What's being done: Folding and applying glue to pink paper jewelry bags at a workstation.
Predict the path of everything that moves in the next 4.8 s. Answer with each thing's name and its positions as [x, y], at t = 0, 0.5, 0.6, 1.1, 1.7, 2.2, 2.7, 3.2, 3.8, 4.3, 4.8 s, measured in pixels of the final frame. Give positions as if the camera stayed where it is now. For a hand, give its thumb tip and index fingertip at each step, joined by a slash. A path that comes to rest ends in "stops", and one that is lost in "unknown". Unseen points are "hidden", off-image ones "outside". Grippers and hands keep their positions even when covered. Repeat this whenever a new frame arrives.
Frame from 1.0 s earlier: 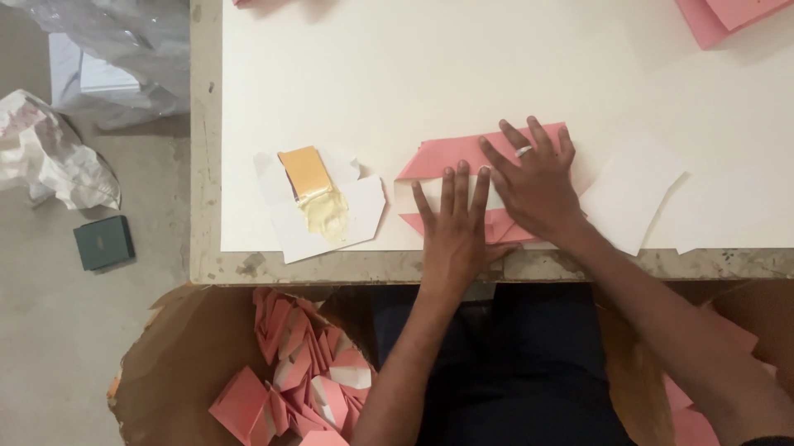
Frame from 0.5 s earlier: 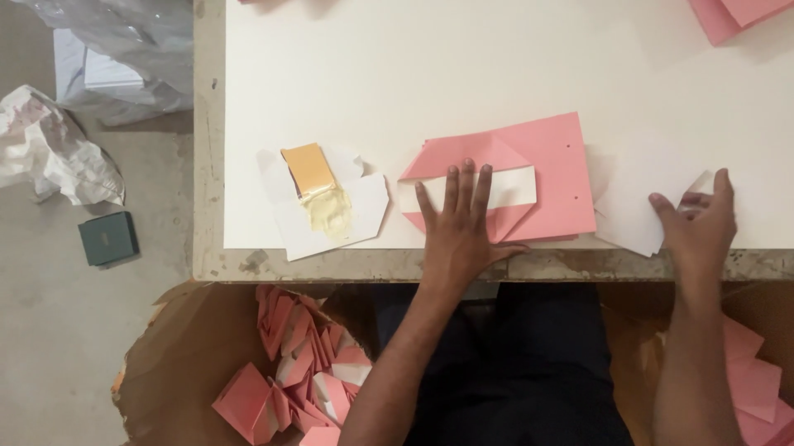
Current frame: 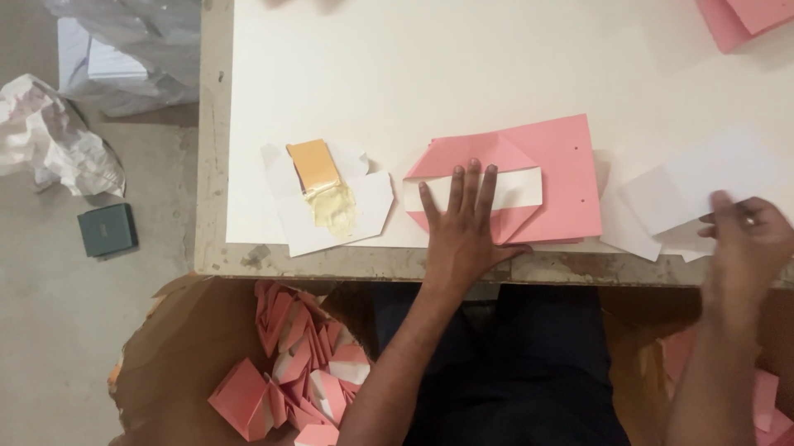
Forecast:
white card insert: [701, 181] [591, 139] [529, 142] [490, 175] [471, 214] [474, 204] [475, 200] stops
left hand: [528, 257]/[486, 167] [530, 257]/[473, 164] [535, 256]/[471, 164] [473, 201]/[425, 175] [468, 239]/[487, 213] [476, 223]/[497, 200] [478, 219]/[490, 182] [475, 217]/[487, 186] [469, 217]/[481, 183] [469, 218]/[484, 183] [485, 240]/[439, 171]
right hand: [719, 206]/[725, 206] [611, 150]/[590, 156] [559, 141]/[539, 145] [529, 162]/[515, 163] [515, 186]/[521, 174] [503, 187]/[508, 178] [497, 187]/[502, 177] [494, 184]/[504, 151] stops

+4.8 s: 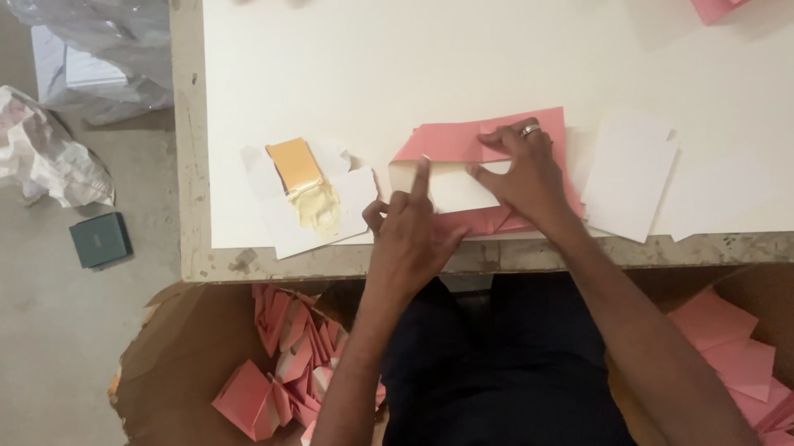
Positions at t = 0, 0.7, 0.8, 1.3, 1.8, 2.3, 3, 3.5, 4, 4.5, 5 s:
left hand: [467, 231]/[416, 164] [468, 215]/[465, 171] [468, 214]/[462, 173] [460, 214]/[454, 181] [446, 214]/[423, 190] [361, 229]/[327, 214] [406, 163]/[412, 137] [408, 171]/[418, 148] [395, 172]/[400, 160] [379, 187]/[389, 173] [386, 202]/[399, 179]
right hand: [469, 171]/[486, 139] [469, 172]/[483, 137] [472, 175]/[484, 137] [469, 180]/[481, 139] [467, 180]/[452, 144] [469, 184]/[454, 147] [452, 215]/[448, 155] [454, 213]/[449, 156] stops

